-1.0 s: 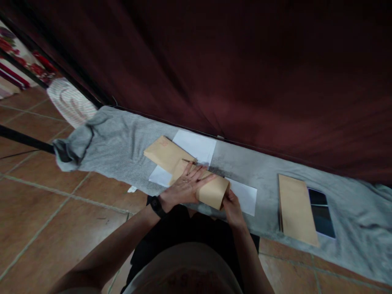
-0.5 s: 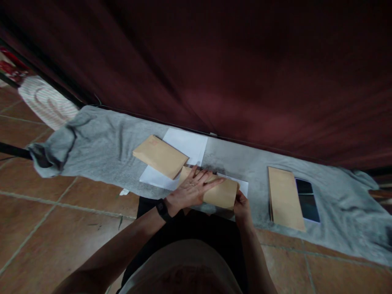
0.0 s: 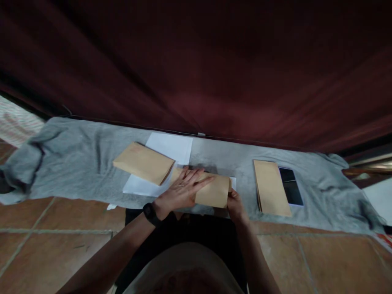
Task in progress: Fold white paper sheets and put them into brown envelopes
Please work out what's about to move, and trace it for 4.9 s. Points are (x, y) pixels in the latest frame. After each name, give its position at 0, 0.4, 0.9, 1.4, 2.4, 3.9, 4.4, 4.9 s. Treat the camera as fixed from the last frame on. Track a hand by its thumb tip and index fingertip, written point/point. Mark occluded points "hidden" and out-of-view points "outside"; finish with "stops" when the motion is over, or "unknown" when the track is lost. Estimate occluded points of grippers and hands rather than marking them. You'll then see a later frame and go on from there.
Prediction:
brown envelope: (202, 188) (202, 187) (203, 184) (206, 190) (204, 186) (186, 179) stops
left hand: (198, 197)/(213, 178) (193, 194)/(210, 176) (195, 194)/(211, 175) (197, 199)/(213, 180) (196, 192)/(215, 176) (182, 192)/(193, 168) (184, 193)/(194, 168) (185, 195)/(194, 169)
right hand: (217, 195)/(217, 191) (219, 189)/(218, 187) (228, 189)/(224, 186) (225, 188)/(218, 186) (227, 184)/(220, 182) (241, 186)/(240, 186) (245, 188)/(243, 191) (240, 189)/(235, 188)

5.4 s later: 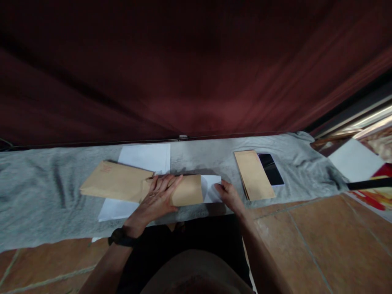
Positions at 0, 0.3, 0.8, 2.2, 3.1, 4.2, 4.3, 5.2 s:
brown envelope: (175, 190) (183, 191) (187, 189) (198, 179) (198, 172) (198, 177) (197, 176) (198, 174)
left hand: (177, 205)/(181, 177) (183, 204)/(190, 178) (187, 202)/(195, 177) (193, 191)/(197, 171) (204, 188)/(202, 185) (206, 163)/(205, 151) (206, 166)/(206, 153) (202, 204)/(211, 194)

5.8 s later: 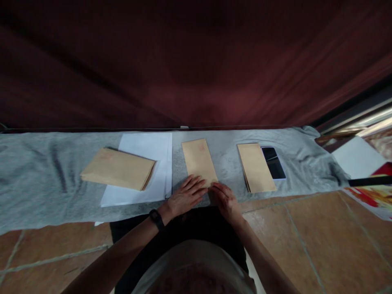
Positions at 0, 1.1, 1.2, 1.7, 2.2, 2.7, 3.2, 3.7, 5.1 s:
left hand: (202, 199)/(208, 191) (201, 182)/(206, 175) (201, 182)/(206, 175) (201, 182)/(206, 176) (204, 157)/(204, 147) (209, 167)/(211, 156) (203, 195)/(208, 184) (196, 192)/(204, 185) (212, 210)/(208, 187)
right hand: (216, 196)/(210, 189) (216, 186)/(211, 179) (216, 186)/(210, 180) (215, 188)/(209, 182) (215, 188)/(208, 180) (214, 189)/(207, 179) (214, 191)/(210, 181) (214, 187)/(210, 180) (210, 200)/(207, 186)

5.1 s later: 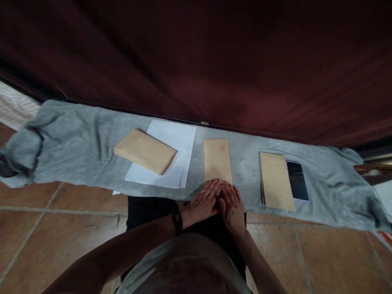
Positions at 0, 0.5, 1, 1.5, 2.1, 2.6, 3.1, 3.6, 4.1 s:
left hand: (222, 211)/(223, 187) (211, 214)/(212, 188) (218, 213)/(220, 189) (220, 213)/(221, 187) (219, 214)/(221, 188) (218, 211)/(221, 188) (217, 211)/(221, 189) (217, 208)/(219, 191) (216, 205)/(220, 189)
right hand: (221, 200)/(222, 186) (227, 200)/(225, 188) (228, 200)/(225, 187) (220, 189)/(218, 173) (218, 150)/(217, 140) (218, 183)/(211, 171) (210, 162)/(206, 151) (218, 188)/(210, 177) (216, 206)/(219, 187)

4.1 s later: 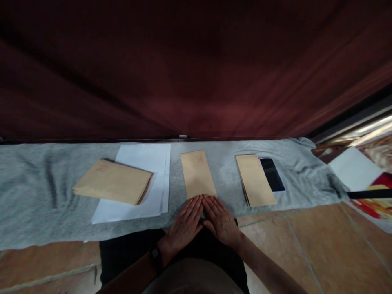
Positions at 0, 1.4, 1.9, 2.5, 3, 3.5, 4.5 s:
brown envelope: (198, 175) (198, 177) (199, 176) (211, 176) stops
left hand: (204, 222)/(205, 203) (192, 210)/(190, 193) (200, 199)/(197, 194) (205, 196)/(203, 196) (206, 203)/(203, 198) (204, 188)/(205, 185) (222, 197)/(227, 184)
right hand: (204, 222)/(202, 202) (209, 213)/(204, 200) (205, 207)/(203, 193) (211, 199)/(211, 203) (222, 208)/(216, 204) (216, 214)/(215, 197) (228, 211)/(226, 200)

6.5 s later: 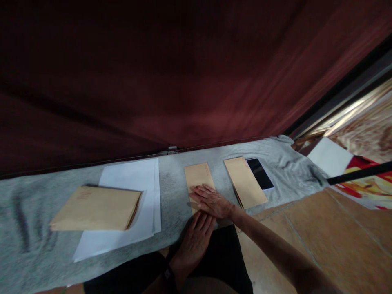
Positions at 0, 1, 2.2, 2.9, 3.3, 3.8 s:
left hand: (211, 233)/(215, 219) (199, 241)/(203, 222) (212, 216)/(213, 199) (214, 184)/(211, 170) (216, 208)/(217, 192) (216, 243)/(218, 216)
right hand: (199, 208)/(191, 197) (223, 228)/(217, 210) (223, 229)/(218, 213) stops

